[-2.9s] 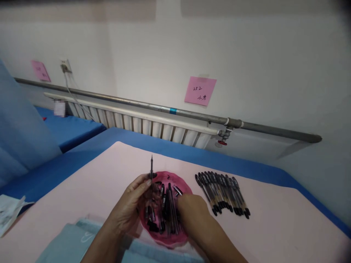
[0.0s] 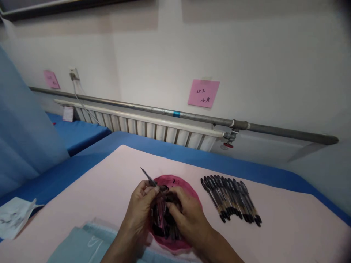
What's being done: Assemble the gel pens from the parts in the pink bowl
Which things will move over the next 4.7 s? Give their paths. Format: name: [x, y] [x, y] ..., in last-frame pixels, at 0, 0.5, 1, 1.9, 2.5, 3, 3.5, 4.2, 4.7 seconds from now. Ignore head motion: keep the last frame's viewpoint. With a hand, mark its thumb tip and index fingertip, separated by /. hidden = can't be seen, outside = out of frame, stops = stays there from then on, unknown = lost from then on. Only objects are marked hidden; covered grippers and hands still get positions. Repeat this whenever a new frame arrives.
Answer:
clear gel pen with black ink: [155, 186] [149, 185] [148, 187] [149, 188] [150, 189] [150, 189] [147, 188] [144, 187] [142, 184]
left hand: [162, 186]/[157, 185] [155, 182]/[153, 181] [153, 178]/[153, 184] [154, 179]/[153, 187] [155, 179]/[153, 187] [155, 178]/[155, 190] [150, 177]/[152, 180] [146, 178]/[147, 179] [144, 177]/[144, 178]
right hand: [171, 204]/[163, 196] [193, 186]/[189, 188] [182, 208]/[174, 200] [184, 196]/[178, 197] [183, 206]/[174, 203] [183, 207]/[175, 203] [193, 192]/[187, 184] [190, 194]/[184, 192] [181, 202]/[178, 206]

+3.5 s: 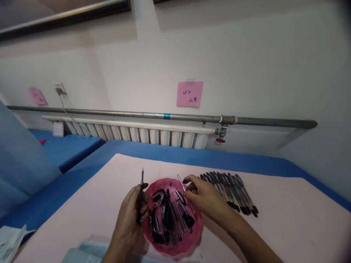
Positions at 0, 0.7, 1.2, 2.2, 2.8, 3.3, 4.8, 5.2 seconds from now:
clear gel pen with black ink: [141, 196] [139, 195] [136, 193] [142, 195] [156, 200] [168, 206] [163, 207] [147, 205]
black pen grip sleeve: hidden hidden hidden hidden [178, 182] [179, 182] [171, 191] [152, 188]
left hand: [143, 184]/[147, 187] [140, 185]/[141, 187] [138, 185]/[139, 186] [147, 185]/[144, 190] [162, 194]/[160, 200] [173, 203]/[169, 209] [169, 198]/[166, 204] [151, 189]/[150, 199]
right hand: [188, 193]/[182, 186] [186, 196]/[181, 195] [178, 205]/[175, 209] [174, 221]/[168, 220] [181, 183]/[175, 179] [181, 179]/[181, 176] [170, 193]/[169, 183] [174, 187]/[173, 183]

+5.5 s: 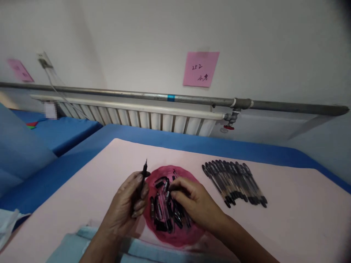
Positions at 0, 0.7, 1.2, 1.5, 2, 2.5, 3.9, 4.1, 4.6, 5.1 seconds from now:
clear gel pen with black ink: [139, 188] [142, 188] [141, 187] [137, 185] [137, 183] [139, 185] [154, 198] stops
black pen grip sleeve: [145, 170] [147, 170] [147, 168] [142, 168] [141, 166] [144, 167] [163, 183] stops
left hand: [144, 175]/[141, 182] [145, 176]/[145, 179] [145, 176]/[145, 180] [141, 173]/[140, 180] [140, 171]/[139, 177] [143, 172]/[142, 178] [159, 186]/[161, 188] stops
right hand: [173, 192]/[168, 192] [160, 209]/[159, 207] [179, 180]/[176, 186] [187, 175]/[182, 178] [160, 194]/[157, 197] [162, 196]/[159, 197] [167, 174]/[167, 167] [166, 176]/[167, 167] [165, 175]/[161, 173] [167, 173]/[163, 169]

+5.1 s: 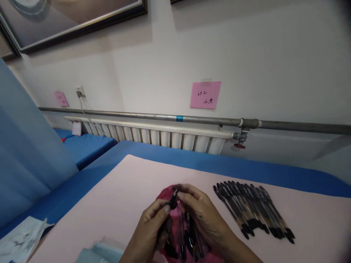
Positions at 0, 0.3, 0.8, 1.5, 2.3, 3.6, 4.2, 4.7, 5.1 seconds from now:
clear gel pen with black ink: [166, 216] [166, 216] [168, 216] [169, 216] [153, 207] [168, 223] [169, 219] [170, 217] [221, 193]
black pen grip sleeve: [173, 202] [173, 202] [174, 203] [173, 205] [156, 191] [174, 207] [174, 206] [173, 206] hidden
silver pen tip cone: [176, 193] [176, 193] [177, 194] [178, 199] [158, 181] [180, 199] hidden hidden hidden
clear and black pen cap: hidden hidden hidden hidden hidden [188, 187] [182, 192] [178, 194] [210, 173]
left hand: [170, 204]/[172, 208] [171, 203]/[173, 208] [172, 203]/[172, 208] [172, 210]/[172, 209] [156, 194]/[156, 200] [171, 214]/[170, 219] [172, 211]/[173, 206] [172, 209]/[172, 204] [167, 205]/[168, 199]
right hand: [177, 193]/[174, 189] [177, 195]/[174, 190] [178, 195]/[174, 191] [178, 194]/[177, 197] [174, 229]/[166, 227] [190, 185]/[192, 184] [182, 192]/[183, 193] [175, 203]/[176, 202] [213, 180]/[210, 181]

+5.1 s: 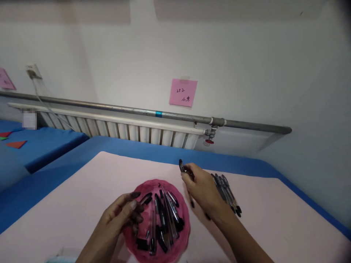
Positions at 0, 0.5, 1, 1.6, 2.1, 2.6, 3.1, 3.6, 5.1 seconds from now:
clear gel pen with black ink: [187, 184] [196, 200] [177, 186] stops
clear and black pen cap: [182, 166] [187, 182] [177, 187] stops
left hand: [138, 201]/[141, 195] [133, 196]/[136, 194] [130, 195]/[133, 194] [145, 214]/[148, 214] [148, 227]/[149, 223] [148, 222]/[149, 215] [143, 211]/[144, 200] [144, 204]/[151, 198] [149, 209]/[152, 207]
right hand: [184, 172]/[181, 173] [193, 184]/[189, 185] [164, 205]/[161, 209] [172, 198]/[171, 203] [167, 212]/[164, 214] [161, 215]/[160, 211] [162, 211]/[160, 218] [169, 178]/[169, 181] [171, 178]/[170, 180]

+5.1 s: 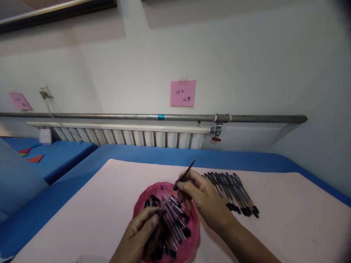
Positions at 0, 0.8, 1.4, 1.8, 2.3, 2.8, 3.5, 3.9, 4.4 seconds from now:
clear pen barrel: [158, 213] [159, 222] [145, 218] [143, 212] [146, 211] [146, 210] [139, 205] [140, 205] [142, 206]
black ink refill: [184, 176] [176, 188] [138, 198] [135, 200] [140, 199] [141, 198] [129, 199] [128, 201] [131, 203]
black pen end plug: hidden hidden hidden hidden hidden hidden [159, 203] [156, 209] [155, 210]
left hand: [159, 214]/[162, 212] [161, 218]/[164, 218] [140, 203]/[141, 196] [140, 202]/[138, 197] [145, 203]/[145, 196] [145, 205]/[145, 196] [143, 202]/[138, 199] [142, 202]/[137, 199] [144, 203]/[139, 201]
right hand: [178, 182]/[178, 184] [171, 195]/[172, 196] [178, 192]/[174, 196] [188, 214]/[187, 224] [184, 215]/[178, 222] unknown

